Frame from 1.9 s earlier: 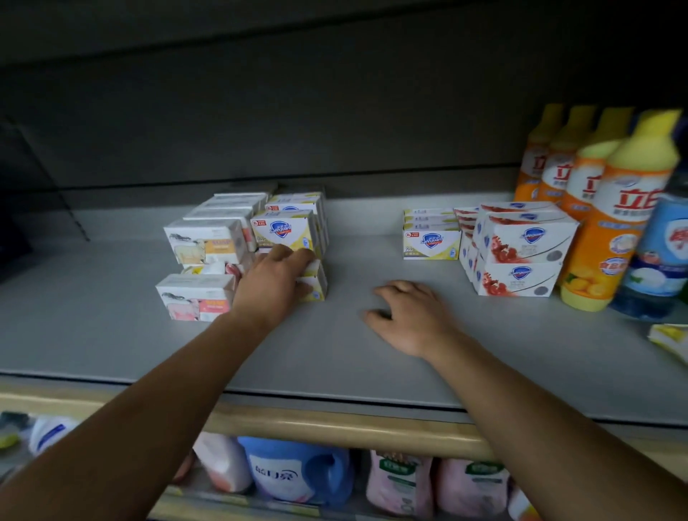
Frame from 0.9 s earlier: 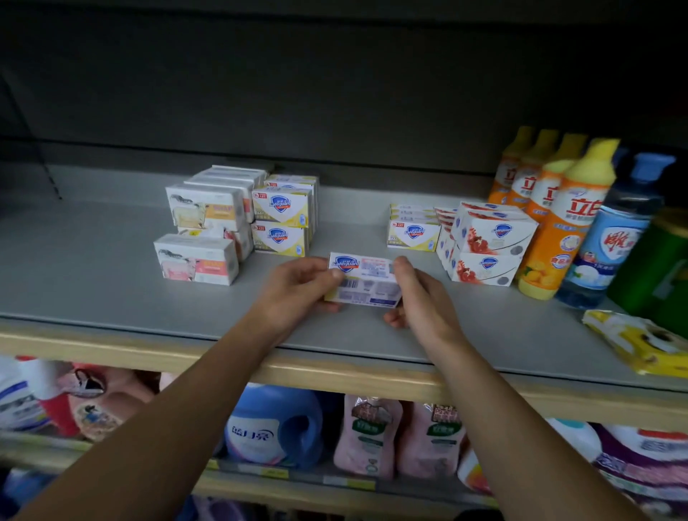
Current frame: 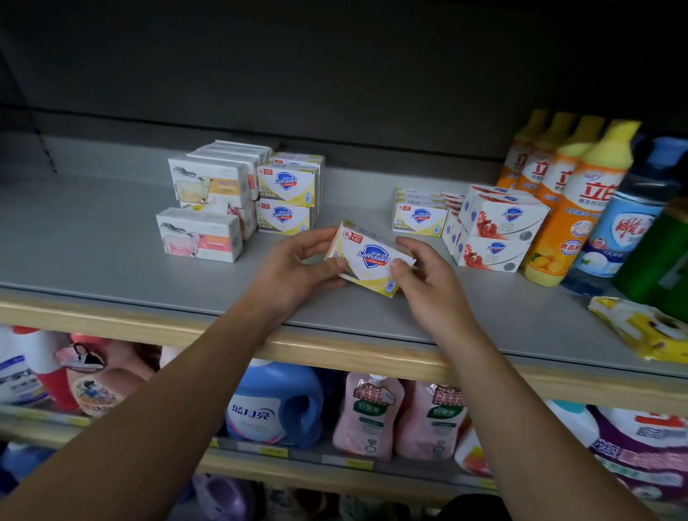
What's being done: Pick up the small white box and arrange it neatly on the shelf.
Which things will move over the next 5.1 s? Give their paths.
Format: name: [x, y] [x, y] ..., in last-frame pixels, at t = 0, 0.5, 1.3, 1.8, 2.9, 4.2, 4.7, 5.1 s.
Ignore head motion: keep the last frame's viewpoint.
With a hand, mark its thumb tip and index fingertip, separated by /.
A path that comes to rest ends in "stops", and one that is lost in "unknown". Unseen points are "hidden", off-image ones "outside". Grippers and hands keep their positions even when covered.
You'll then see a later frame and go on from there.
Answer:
white and yellow soap box: [370, 260] [357, 263] [405, 257] [404, 217] [417, 222] stops
white and yellow soap box: [287, 184] [287, 184] [287, 184] [287, 184] [296, 183] [382, 264] [377, 254] [385, 249]
left hand: [347, 262]/[349, 237] [345, 262]/[344, 248] [324, 256]/[307, 252] [319, 259]/[308, 255] [300, 194]/[297, 163] [362, 263]/[353, 238] [337, 230]/[342, 267] [339, 230]/[354, 240]
right hand: [392, 260]/[393, 237] [380, 283]/[381, 246] [414, 257]/[413, 232] [413, 222]/[416, 194] [392, 229]/[405, 199] [401, 252]/[405, 231] [400, 258]/[392, 271] [396, 267]/[399, 247]

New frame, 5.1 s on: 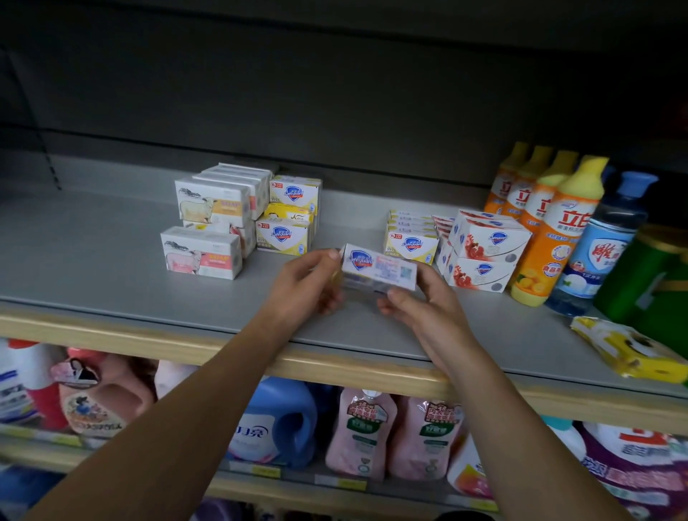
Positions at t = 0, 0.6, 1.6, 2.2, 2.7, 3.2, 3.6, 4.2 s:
white and yellow soap box: [378, 270] [365, 289] [403, 243] [394, 248] [413, 252] stops
white and yellow soap box: [283, 236] [283, 236] [283, 236] [283, 236] [307, 240] [328, 248] [344, 274] [364, 284]
left hand: [335, 251]/[350, 260] [355, 287]/[354, 264] [308, 238]/[294, 219] [304, 249]/[301, 223] [296, 253]/[299, 227] [325, 251]/[322, 230] [334, 257]/[340, 248] [340, 271]/[332, 292]
right hand: [389, 287]/[392, 267] [371, 312]/[379, 267] [416, 252]/[416, 224] [402, 253]/[405, 228] [393, 251]/[403, 224] [369, 265]/[368, 223] [356, 300]/[359, 245] [404, 254]/[379, 292]

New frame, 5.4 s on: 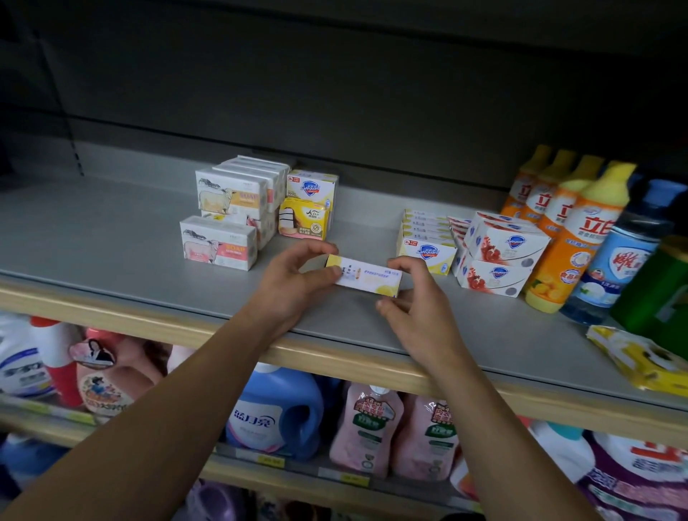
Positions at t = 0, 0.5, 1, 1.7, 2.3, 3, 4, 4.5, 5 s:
white and yellow soap box: [363, 276] [361, 274] [411, 246] [411, 256] [428, 258] stops
yellow and pink soap packet: [303, 218] [303, 218] [303, 218] [303, 218] [307, 216] [337, 244] [388, 279] [369, 287] [390, 292]
left hand: [341, 273]/[338, 257] [348, 277]/[347, 259] [340, 284]/[327, 273] [342, 286]/[331, 269] [335, 244]/[325, 215] [343, 234]/[336, 217] [360, 267]/[363, 286] [354, 288]/[350, 250] [374, 295]/[380, 268]
right hand: [378, 303]/[385, 268] [363, 296]/[367, 262] [428, 256]/[428, 229] [412, 263]/[416, 235] [412, 264]/[418, 235] [405, 262]/[416, 229] [421, 263]/[395, 290] [375, 313]/[392, 259] [379, 324]/[410, 254]

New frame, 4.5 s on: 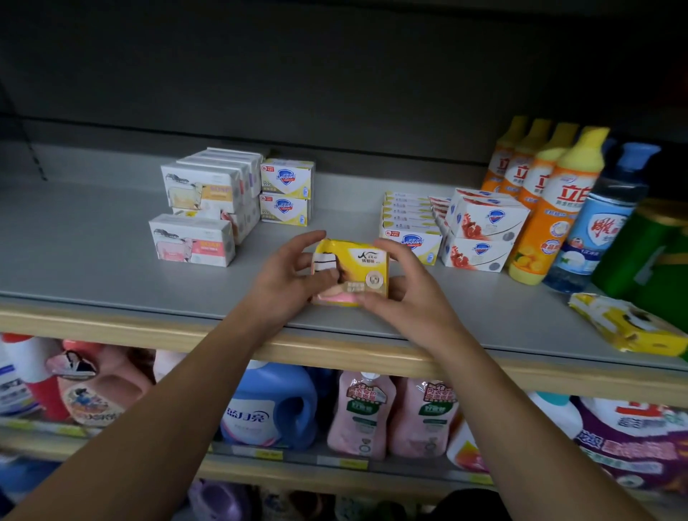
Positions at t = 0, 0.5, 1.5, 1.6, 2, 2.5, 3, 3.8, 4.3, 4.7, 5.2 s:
yellow and pink soap packet: [349, 273] [367, 276] [611, 303] [611, 303] [606, 291] [631, 308] stops
white and yellow soap box: [286, 177] [286, 177] [286, 177] [286, 177] [286, 177] [286, 177] [292, 178] [323, 206] [380, 252] [387, 269] [374, 257]
left hand: [334, 276]/[328, 238] [355, 281]/[358, 253] [469, 327]/[449, 299] [469, 326]/[450, 299] [469, 326]/[450, 300] [369, 277]/[363, 255] [306, 183]/[299, 158] [335, 203]/[335, 186] [353, 233]/[365, 239] [363, 256]/[363, 279] [346, 237]/[353, 225]
right hand: [357, 299]/[371, 243] [361, 310]/[388, 236] [627, 306]/[653, 291] [627, 306]/[658, 292] [611, 302]/[646, 289] [409, 250]/[419, 223] [387, 244]/[392, 226] [371, 243]/[380, 185] [391, 263]/[390, 253] [410, 253]/[408, 293] [395, 264]/[393, 238]

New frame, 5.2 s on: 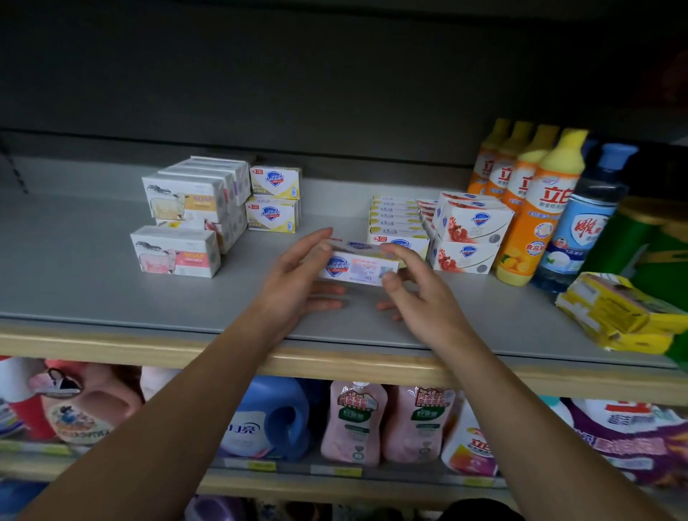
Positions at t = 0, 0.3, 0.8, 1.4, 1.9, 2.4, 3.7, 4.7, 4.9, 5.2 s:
white and yellow soap box: [360, 264] [347, 252] [323, 228] [325, 231] [316, 226] [319, 229] [401, 195] stops
left hand: [330, 245]/[338, 233] [332, 250]/[329, 236] [312, 229]/[307, 219] [314, 230]/[309, 220] [305, 226]/[299, 215] [309, 228]/[302, 217] [388, 199]/[379, 174] [300, 271]/[290, 265] [294, 268]/[287, 267] [294, 266]/[290, 265]
right hand: [380, 272]/[377, 245] [378, 280]/[379, 235] [362, 257]/[372, 214] [358, 242]/[380, 212] [368, 214]/[389, 212] [395, 250]/[399, 227] [398, 267]/[406, 236] [367, 244]/[375, 223] [320, 229]/[323, 209] [280, 224]/[281, 199]

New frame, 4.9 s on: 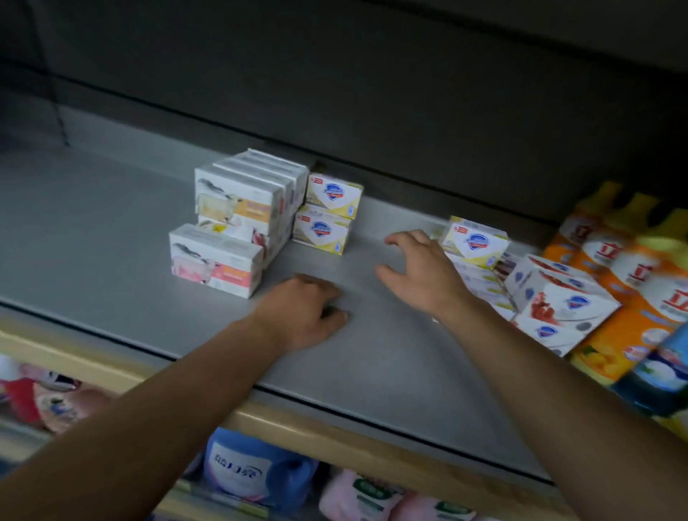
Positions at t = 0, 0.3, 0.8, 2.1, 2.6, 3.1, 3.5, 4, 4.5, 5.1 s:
white and yellow soap box: [320, 230] [320, 229] [337, 239] [434, 335] [431, 330] [423, 343] [450, 302] [473, 243] [461, 247] [463, 246]
white and yellow soap box: [333, 194] [333, 194] [333, 194] [333, 194] [333, 194] [333, 194] [333, 194] [333, 194] [342, 197] [384, 247]
left hand: [347, 311]/[332, 300] [345, 306]/[336, 297] [347, 307]/[337, 300] [408, 296]/[399, 330] [401, 312]/[410, 302] [405, 334]/[414, 323] [430, 295]/[431, 280] [373, 201]/[361, 184] [349, 210]/[353, 183] [387, 253]/[399, 222]
right hand: [381, 267]/[387, 243] [331, 245]/[337, 216] [353, 241]/[353, 223] [469, 350]/[462, 334] [448, 361]/[463, 323] [432, 371]/[451, 330] [448, 317]/[461, 279] [476, 259]/[482, 219] [454, 258]/[468, 217] [466, 261]/[473, 215]

